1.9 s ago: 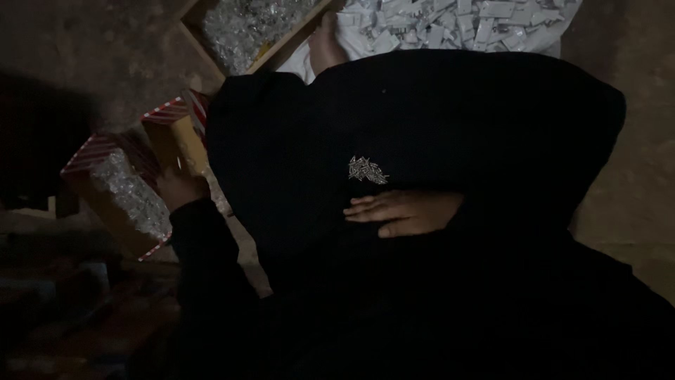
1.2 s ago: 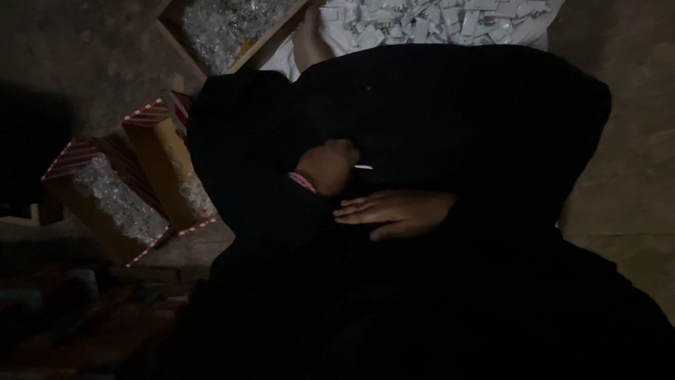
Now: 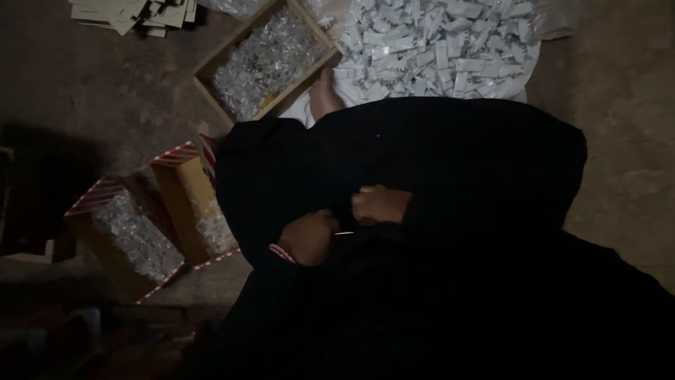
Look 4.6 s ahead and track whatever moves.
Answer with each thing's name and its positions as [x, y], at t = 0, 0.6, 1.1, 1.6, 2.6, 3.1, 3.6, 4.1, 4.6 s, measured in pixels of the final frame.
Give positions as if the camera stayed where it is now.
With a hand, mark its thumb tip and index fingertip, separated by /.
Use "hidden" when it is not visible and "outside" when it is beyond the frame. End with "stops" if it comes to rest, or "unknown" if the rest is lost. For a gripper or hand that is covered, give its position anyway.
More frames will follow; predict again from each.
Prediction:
yellow-handled screwdriver: [337, 233] [324, 241] [330, 235] [358, 217] [402, 183] stops
bunch of small metal screws: hidden hidden hidden [406, 190] [440, 186] [431, 190] [426, 195] [418, 202] [430, 194]
left hand: [331, 243]/[334, 235] [335, 246]/[337, 234] [335, 240]/[335, 232] [347, 230]/[347, 225] [409, 221]/[405, 219] [382, 216]/[375, 207] [376, 209]/[372, 204] [401, 205]/[408, 197] [380, 209]/[375, 209]
right hand: [364, 223]/[357, 220] [423, 227]/[409, 219] [384, 196]/[402, 207] [397, 169]/[395, 184] [439, 156]/[433, 174] [430, 163]/[425, 179] [421, 170]/[417, 185] [412, 177]/[404, 188] [429, 168]/[423, 182]

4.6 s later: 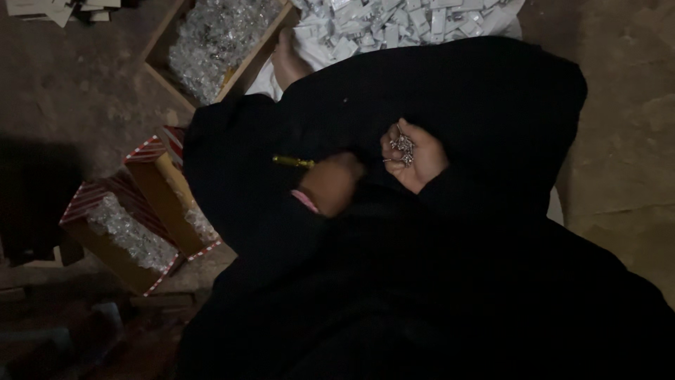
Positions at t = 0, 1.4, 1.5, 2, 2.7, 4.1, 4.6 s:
bunch of small metal screws: [404, 150] [395, 159] [401, 154] [398, 155] [393, 155] [361, 155] [376, 142]
left hand: [358, 172]/[355, 173] [375, 155]/[377, 147] [343, 155]/[343, 148] [342, 174]/[338, 169] [333, 178]/[329, 175] [331, 120]/[333, 115] [311, 157]/[316, 151]
right hand: [402, 121]/[396, 137] [388, 129]/[383, 144] [394, 124]/[389, 141] [392, 126]/[386, 143] [388, 128]/[382, 145] [352, 135]/[347, 149] [367, 118]/[363, 135]

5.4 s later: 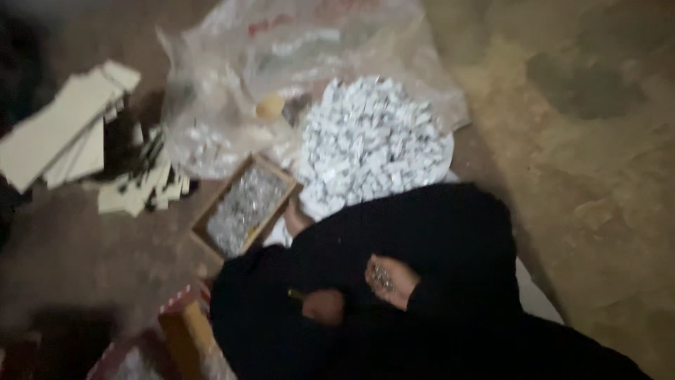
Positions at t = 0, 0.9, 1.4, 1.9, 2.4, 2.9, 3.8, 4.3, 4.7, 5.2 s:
bunch of small metal screws: [381, 278] [376, 241] [376, 251] [368, 212] [339, 112] [324, 110] hidden hidden hidden hidden
left hand: [359, 336]/[361, 338] [278, 198]/[277, 205] [262, 113]/[259, 108] [312, 239]/[317, 246] [332, 248]/[333, 249] [341, 258]/[341, 260] [278, 213]/[275, 207] [269, 207]/[246, 190] [271, 207]/[250, 194] [267, 207]/[258, 197]
right hand: [373, 257]/[372, 270] [369, 225]/[368, 236] [369, 233]/[370, 248] [366, 195]/[363, 199] [338, 100]/[335, 105] [330, 109]/[333, 99] [341, 260]/[335, 256] [351, 268]/[347, 265] [358, 279]/[356, 275] [360, 281]/[357, 276]

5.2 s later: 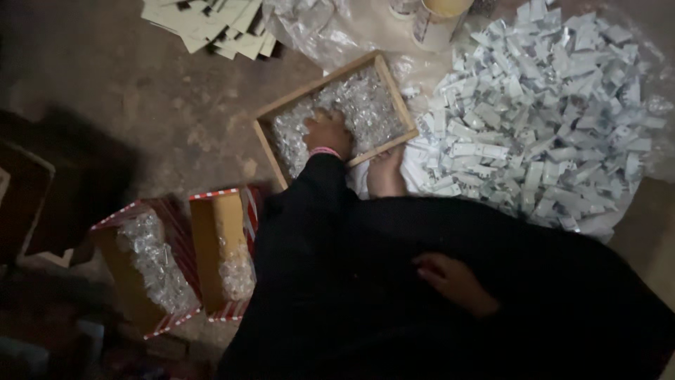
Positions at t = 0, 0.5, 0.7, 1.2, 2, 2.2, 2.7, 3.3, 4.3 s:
handful of clear plastic pieces: hidden [328, 111] [331, 116] [316, 110] [381, 306] outside outside outside outside
left hand: [346, 136]/[338, 115] [340, 135]/[333, 119] [328, 120]/[323, 107] [322, 116]/[317, 108] [370, 254]/[377, 236] [387, 316]/[401, 304] [454, 341]/[459, 326] [450, 359]/[449, 334] [403, 333]/[405, 323]
right hand: [421, 275]/[418, 264] [421, 272]/[416, 263] [424, 272]/[418, 264] [426, 262]/[418, 256] [422, 287]/[421, 257] [451, 299]/[452, 270] [480, 289]/[485, 286] [475, 275]/[480, 265] [426, 350]/[414, 330]

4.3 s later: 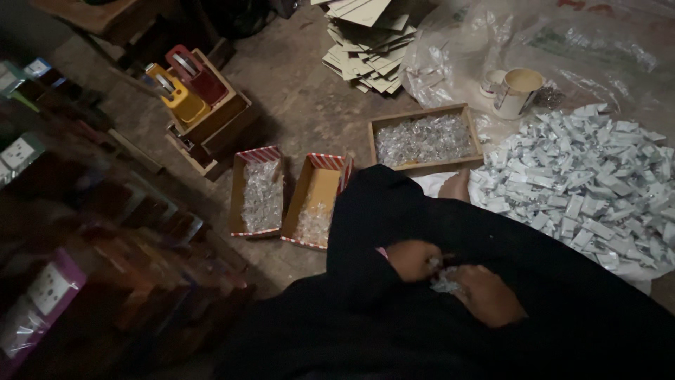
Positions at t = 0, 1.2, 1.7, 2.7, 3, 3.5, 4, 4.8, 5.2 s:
yellow-handled screwdriver: hidden [456, 265] [456, 266] [459, 266] [464, 265] [463, 267] [460, 260] [455, 250] [459, 267]
handful of clear plastic pieces: [447, 282] [465, 291] stops
left hand: [437, 268]/[439, 266] [458, 274]/[457, 271] [462, 277]/[461, 271] [459, 270]/[456, 265] [456, 273]/[461, 267] [457, 275]/[455, 273] [464, 271]/[458, 267] [455, 256]/[448, 253] [457, 276]/[450, 273]
right hand: [451, 291]/[445, 275] [467, 277]/[465, 275] [467, 276]/[463, 270] [475, 266]/[467, 264] [484, 259]/[474, 258] [479, 262]/[470, 261] [469, 268]/[468, 269] [460, 279]/[459, 283] [463, 280]/[460, 275]

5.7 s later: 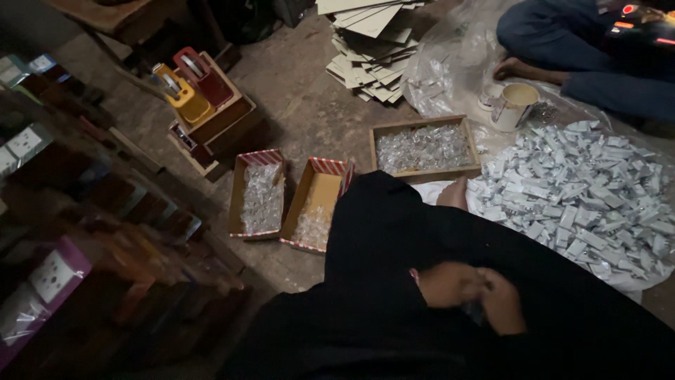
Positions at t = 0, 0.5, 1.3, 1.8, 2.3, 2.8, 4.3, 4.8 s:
yellow-handled screwdriver: [459, 271] [459, 264] [462, 271] [444, 270] [430, 242] [462, 274] [458, 277] [458, 277]
left hand: [479, 292]/[476, 288] [460, 277]/[458, 278] [465, 282]/[455, 281] [448, 278]/[445, 279] [436, 253]/[440, 255] [462, 286]/[465, 287] [458, 290]/[455, 288] [461, 284]/[457, 282]
right hand: [473, 279]/[469, 272] [475, 277]/[468, 274] [472, 279]/[463, 279] [456, 282]/[449, 279] [487, 280]/[480, 275] [510, 282]/[500, 275] [462, 294]/[460, 294] [464, 286]/[458, 290]

